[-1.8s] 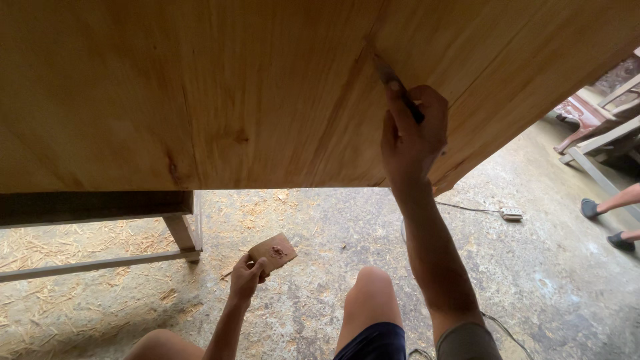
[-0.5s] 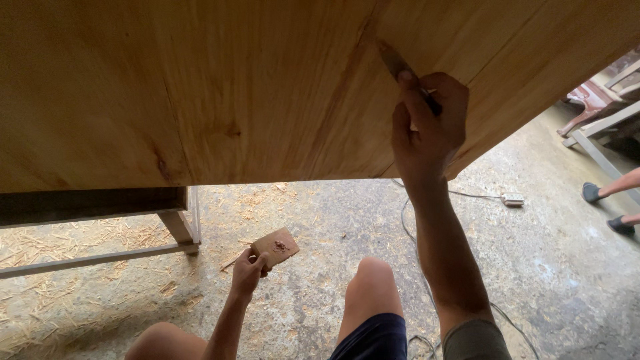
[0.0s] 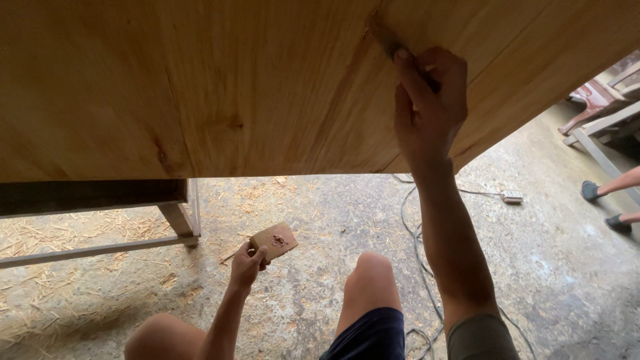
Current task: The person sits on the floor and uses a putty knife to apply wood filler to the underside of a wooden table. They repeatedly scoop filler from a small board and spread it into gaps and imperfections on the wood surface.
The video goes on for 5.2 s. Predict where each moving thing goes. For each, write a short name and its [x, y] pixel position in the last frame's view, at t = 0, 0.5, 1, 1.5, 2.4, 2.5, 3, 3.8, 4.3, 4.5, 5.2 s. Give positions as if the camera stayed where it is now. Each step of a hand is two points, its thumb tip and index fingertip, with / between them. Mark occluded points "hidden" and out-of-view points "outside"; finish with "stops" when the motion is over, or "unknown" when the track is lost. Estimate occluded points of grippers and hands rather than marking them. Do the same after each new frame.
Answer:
putty knife with dark handle: [404, 57] [405, 64] [406, 76] [421, 54] [437, 41] [430, 65] [428, 64] [436, 62] [455, 48] [451, 44] [432, 55]
right hand: [408, 73]/[400, 59] [412, 82]/[401, 62] [406, 87]/[405, 83] [425, 76]/[416, 51] [454, 78]/[441, 54] [451, 80]/[435, 58] [443, 85]/[428, 67] [435, 70]/[430, 38] [447, 70]/[447, 42] [450, 71]/[449, 40] [430, 80]/[424, 58]

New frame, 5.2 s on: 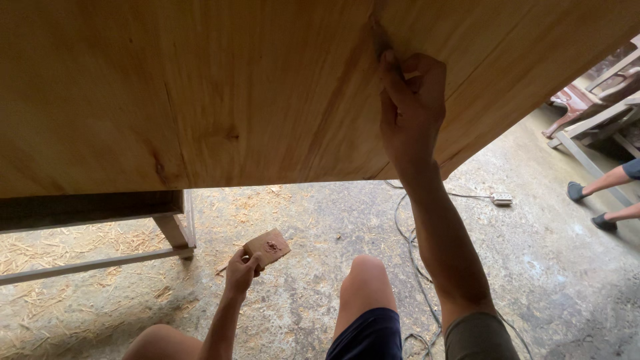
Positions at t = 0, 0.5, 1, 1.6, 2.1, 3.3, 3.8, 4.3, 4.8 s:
putty knife with dark handle: [388, 56] [402, 45] [391, 45] [418, 22] [428, 21] [418, 17] [399, 59] [422, 30] [425, 43]
right hand: [390, 78]/[381, 59] [408, 64]/[397, 39] [403, 71]/[388, 48] [432, 53]/[417, 29] [438, 53]/[427, 25] [435, 49]/[416, 24] [414, 75]/[396, 61] [436, 50]/[420, 33] [440, 72]/[426, 51]

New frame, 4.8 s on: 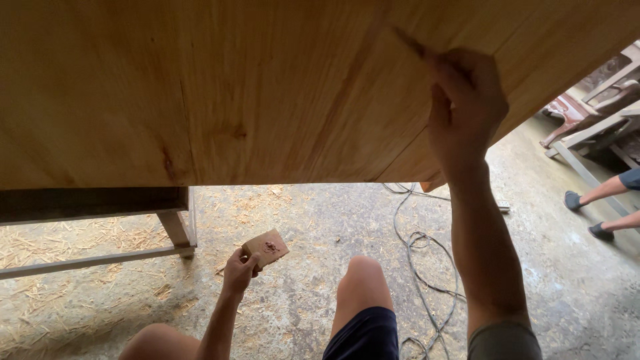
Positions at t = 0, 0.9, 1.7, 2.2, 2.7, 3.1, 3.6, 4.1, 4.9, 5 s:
putty knife with dark handle: [429, 57] [428, 18] [403, 54] [415, 52] [404, 40] [418, 58] [332, 193] [315, 262] [317, 270] [322, 268]
small board with wood filler: [265, 248] [264, 251] [262, 254] [263, 254] [262, 255] [262, 254] [261, 256] [260, 263] [281, 300] [276, 304]
left hand: [257, 253]/[254, 250] [256, 255]/[253, 254] [254, 258]/[251, 256] [254, 259]/[253, 258] [254, 260]/[252, 259] [254, 258]/[251, 257] [254, 259]/[252, 259] [255, 272]/[251, 274] [274, 305]/[268, 304] [269, 310]/[264, 310]
right hand: [442, 84]/[429, 63] [446, 54]/[430, 30] [410, 77]/[402, 57] [409, 63]/[403, 50] [413, 56]/[402, 36] [439, 75]/[426, 52] [338, 198]/[335, 189] [305, 265]/[310, 262] [310, 266]/[314, 263] [315, 264]/[324, 269]

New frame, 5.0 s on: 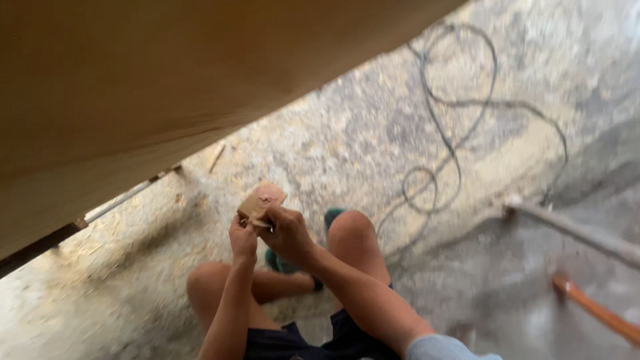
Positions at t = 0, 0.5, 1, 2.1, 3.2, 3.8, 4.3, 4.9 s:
putty knife with dark handle: [263, 224] [368, 240] [522, 294] outside outside [228, 216] [36, 16] hidden
small board with wood filler: [261, 203] [262, 225] [163, 318] outside outside outside outside outside
left hand: [254, 214]/[252, 210] [250, 237]/[247, 237] [161, 304]/[136, 306] outside outside outside outside outside
right hand: [253, 223]/[267, 222] [358, 230]/[360, 235] [504, 284]/[507, 280] outside/[414, 346] outside [234, 239]/[226, 200] [83, 57]/outside unknown

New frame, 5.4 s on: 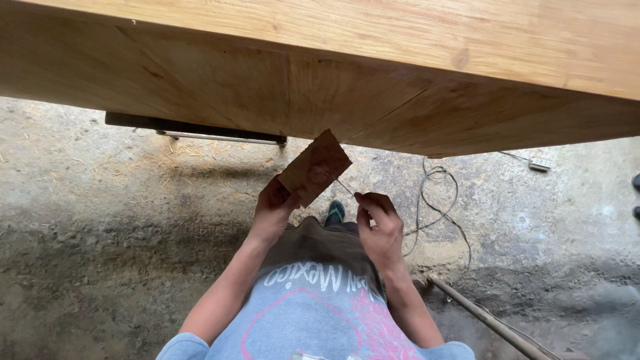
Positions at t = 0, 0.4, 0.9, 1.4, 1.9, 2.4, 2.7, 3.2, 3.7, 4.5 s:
putty knife with dark handle: [354, 195] [344, 190] [337, 207] [436, 183] [420, 191] [415, 204] [410, 192] [390, 168] [361, 164] [391, 201]
small board with wood filler: [315, 168] [314, 167] [314, 170] [300, 191] [308, 200] [329, 193] [340, 171] [352, 138] [336, 131] [357, 149]
left hand: [301, 192]/[299, 179] [305, 195]/[299, 180] [306, 197]/[300, 186] [291, 210]/[288, 205] [298, 219]/[294, 207] [315, 211]/[314, 198] [324, 185]/[324, 174] [331, 149]/[335, 142] [315, 142]/[321, 136] [331, 163]/[338, 154]
right hand: [362, 207]/[358, 195] [353, 203]/[349, 190] [341, 216]/[337, 203] [438, 188]/[441, 181] [421, 197]/[427, 187] [417, 207]/[417, 198] [413, 197]/[413, 186] [393, 181]/[395, 170] [361, 178]/[360, 172] [392, 204]/[392, 208]

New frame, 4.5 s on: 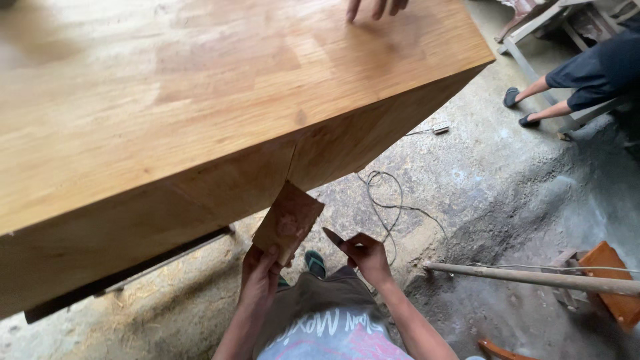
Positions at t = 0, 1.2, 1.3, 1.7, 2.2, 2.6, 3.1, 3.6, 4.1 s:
putty knife with dark handle: [342, 244] [453, 158] [460, 155] [462, 144] [481, 148] [484, 164] [468, 141] [463, 138] [438, 150]
small board with wood filler: [288, 222] [395, 163] [402, 151] [419, 139] [438, 137] [453, 123] [440, 116] [416, 117] [377, 138]
left hand: [274, 248]/[276, 234] [388, 182]/[380, 176] [396, 167]/[388, 163] [407, 148]/[403, 152] [426, 143]/[413, 145] [437, 134]/[433, 131] [428, 123]/[421, 124] [408, 129]/[403, 128] [377, 163]/[361, 150]
right hand: [344, 245]/[346, 249] [450, 165]/[459, 158] [455, 161]/[465, 155] [458, 150]/[467, 146] [475, 152]/[496, 144] [479, 170]/[485, 160] [463, 149]/[467, 141] [458, 147]/[469, 135] [438, 148]/[434, 142]

